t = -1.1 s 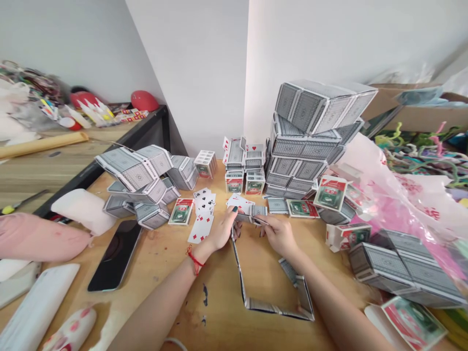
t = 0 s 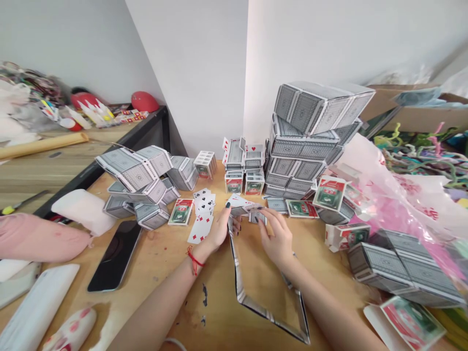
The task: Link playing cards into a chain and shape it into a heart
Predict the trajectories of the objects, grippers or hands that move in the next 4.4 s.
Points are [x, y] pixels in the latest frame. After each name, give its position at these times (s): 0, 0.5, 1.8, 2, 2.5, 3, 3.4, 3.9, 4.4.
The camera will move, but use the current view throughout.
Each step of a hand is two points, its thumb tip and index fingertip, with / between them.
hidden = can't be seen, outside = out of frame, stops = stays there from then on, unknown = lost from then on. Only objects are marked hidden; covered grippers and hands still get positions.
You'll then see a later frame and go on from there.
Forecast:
chain of linked grey-backed playing cards: [247, 302] [246, 314] [246, 314] [244, 306] [243, 303] [245, 303] [246, 305] [247, 310] [247, 311]
folded grey-backed card link: [287, 280] [287, 280] [287, 280] [287, 280] [280, 269] [264, 227] [269, 213] [261, 217] [262, 217]
left hand: [230, 206]/[243, 214] [240, 214]/[246, 224] [238, 216]/[244, 215] [234, 211]/[237, 212] [231, 210]/[242, 216] [236, 212]/[244, 214] [237, 213]/[245, 220] [240, 216]/[246, 229] [241, 216]/[246, 230]
right hand: [263, 222]/[258, 212] [256, 222]/[252, 209] [254, 228]/[250, 228] [265, 237]/[262, 228] [288, 260]/[270, 240] [272, 228]/[266, 215] [272, 215]/[271, 208] [269, 216]/[267, 210] [269, 216]/[267, 211]

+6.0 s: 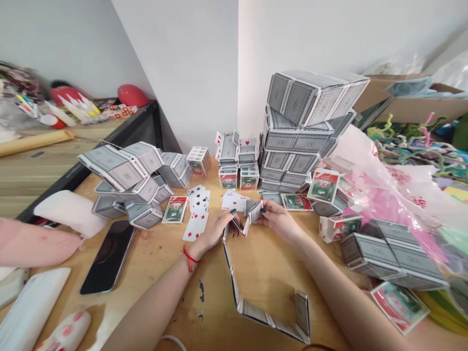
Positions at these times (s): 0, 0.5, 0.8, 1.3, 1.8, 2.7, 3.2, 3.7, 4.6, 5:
chain of linked grey-backed playing cards: [243, 307] [243, 306] [243, 307] [242, 306] [242, 305] [240, 304] [240, 297] [238, 285] [246, 289] [248, 292]
folded grey-backed card link: [254, 213] [255, 213] [255, 214] [252, 217] [249, 218] [251, 219] [250, 212] [249, 217] [247, 228] [249, 230]
left hand: [235, 214]/[240, 227] [236, 214]/[240, 228] [236, 213]/[240, 228] [234, 212]/[240, 225] [234, 212]/[239, 224] [230, 209]/[241, 220] [225, 206]/[235, 213] unknown
right hand: [261, 211]/[259, 209] [264, 212]/[261, 208] [255, 217]/[257, 211] [243, 234]/[251, 210] [245, 232]/[246, 212] [245, 230]/[253, 218] [256, 223]/[253, 215] [293, 277]/[275, 275] [271, 233]/[262, 218] [270, 234]/[255, 220]

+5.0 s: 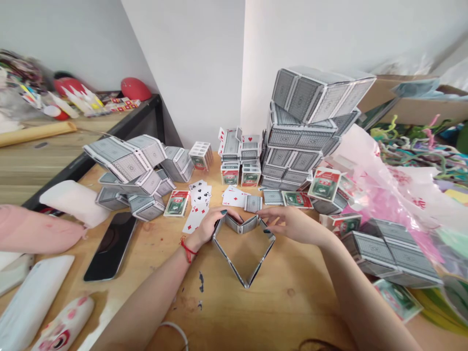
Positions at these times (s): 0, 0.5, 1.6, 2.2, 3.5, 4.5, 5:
chain of linked grey-backed playing cards: [246, 284] [244, 290] [241, 284] [246, 289] [243, 295] [248, 302] [248, 302]
folded grey-backed card link: [249, 224] [249, 229] [249, 229] [250, 234] [253, 235] stops
red diamond playing card: [235, 198] [235, 198] [235, 198] [236, 199] [233, 203] [247, 213] [256, 194]
left hand: [227, 214]/[240, 222] [229, 211]/[244, 224] [230, 208]/[230, 194] [235, 215]/[237, 201] [234, 213]/[231, 198] [229, 216]/[238, 210] [235, 221]/[246, 215]
right hand: [270, 229]/[256, 216] [260, 227]/[256, 226] [259, 226]/[261, 229] [259, 228]/[259, 231] [260, 227]/[261, 228] [256, 217]/[246, 207] [264, 205]/[265, 192]

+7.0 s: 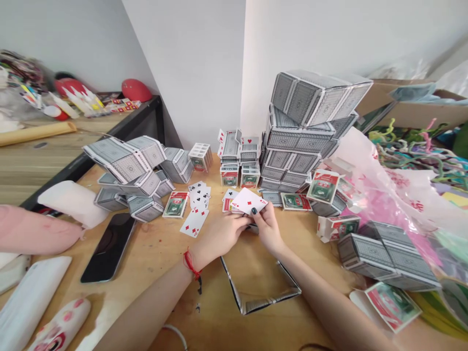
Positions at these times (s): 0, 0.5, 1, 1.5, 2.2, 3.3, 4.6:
chain of linked grey-backed playing cards: [244, 309] [241, 297] [244, 293] [242, 296] stops
red diamond playing card: [249, 203] [264, 199] [265, 200] [262, 207] stops
left hand: [247, 224]/[256, 223] [230, 210]/[237, 208] [228, 209]/[234, 207] [229, 210]/[234, 208] [231, 211]/[237, 209] stops
right hand: [254, 208]/[257, 206] [275, 204]/[273, 201] [279, 202]/[274, 204] [275, 208]/[269, 207] [278, 210]/[267, 206] [271, 211]/[263, 213] [272, 211]/[262, 210]

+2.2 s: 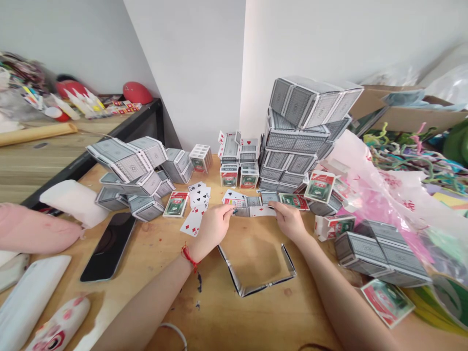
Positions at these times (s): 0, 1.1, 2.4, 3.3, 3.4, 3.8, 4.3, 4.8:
right hand: [277, 210]/[266, 206] [269, 211]/[262, 213] [270, 211]/[261, 210] [271, 211]/[263, 212] [268, 213]/[263, 215] [266, 212]/[259, 212] stops

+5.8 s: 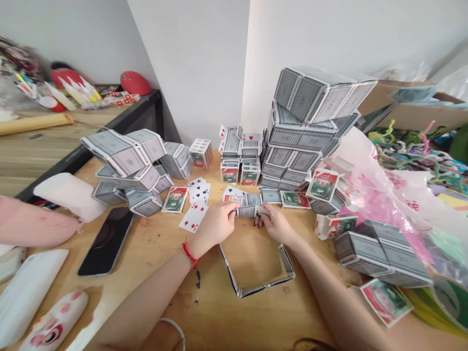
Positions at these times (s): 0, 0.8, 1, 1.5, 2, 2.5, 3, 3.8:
red diamond playing card: [258, 211] [257, 208] [257, 208] [260, 212] [258, 211] [255, 207] [259, 214] [250, 216]
right hand: [260, 215]/[260, 217] [254, 217]/[258, 213] [251, 215]/[258, 213] [249, 216]/[261, 216] [249, 216]/[258, 214] [247, 215]/[248, 203] [259, 209]/[249, 214] [252, 213]/[243, 208]

